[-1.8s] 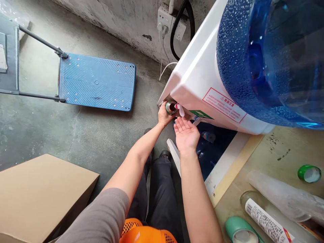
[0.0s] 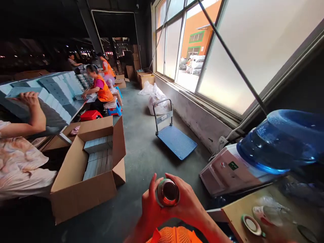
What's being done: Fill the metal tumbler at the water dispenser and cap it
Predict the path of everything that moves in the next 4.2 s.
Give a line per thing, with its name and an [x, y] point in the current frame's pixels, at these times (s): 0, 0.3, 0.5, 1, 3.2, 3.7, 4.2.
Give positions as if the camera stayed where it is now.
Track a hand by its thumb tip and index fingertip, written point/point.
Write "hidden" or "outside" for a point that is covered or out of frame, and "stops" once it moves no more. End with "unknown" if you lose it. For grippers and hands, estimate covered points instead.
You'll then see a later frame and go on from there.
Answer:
green metal tumbler: [168, 193] [151, 210] [154, 207] [155, 203] [153, 220] [151, 224] outside
left hand: [168, 207]/[152, 176] [153, 217]/[133, 189] [137, 234]/[116, 204] outside outside unknown
right hand: [165, 213]/[164, 178] [146, 232]/[146, 197] [149, 224]/[150, 192] [150, 214]/[153, 188] [148, 233]/[154, 202] [146, 239]/[151, 205] outside/[160, 221]

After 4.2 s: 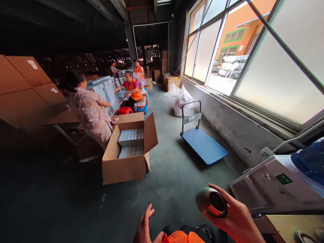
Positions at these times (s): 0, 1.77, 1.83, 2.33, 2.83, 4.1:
green metal tumbler: [212, 202] [204, 198] [208, 202] [198, 207] [237, 217] [257, 230]
green tumbler lid: [307, 238] [307, 238] [307, 238] [307, 238] [307, 238] [280, 208]
right hand: [208, 210]/[207, 188] [202, 202]/[203, 185] [201, 204]/[203, 187] [194, 219]/[199, 193] [232, 221]/[233, 199] [286, 211]/[285, 209]

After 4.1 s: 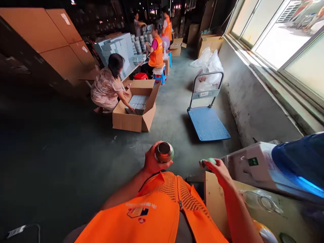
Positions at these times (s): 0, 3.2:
green metal tumbler: [164, 153] [203, 154]
green tumbler lid: [208, 163] [209, 175]
left hand: [169, 161]/[161, 144] [203, 173]/[210, 131]
right hand: [205, 161]/[210, 163] [215, 175]/[208, 172]

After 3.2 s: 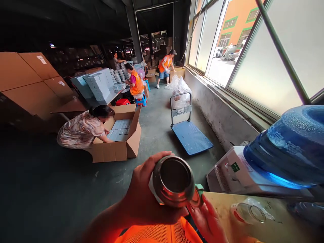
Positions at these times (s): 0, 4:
green metal tumbler: [173, 181] [105, 166]
green tumbler lid: [196, 196] [97, 158]
left hand: [177, 203]/[172, 156] [111, 162]/[95, 165]
right hand: [201, 194]/[195, 192] [105, 160]/[85, 161]

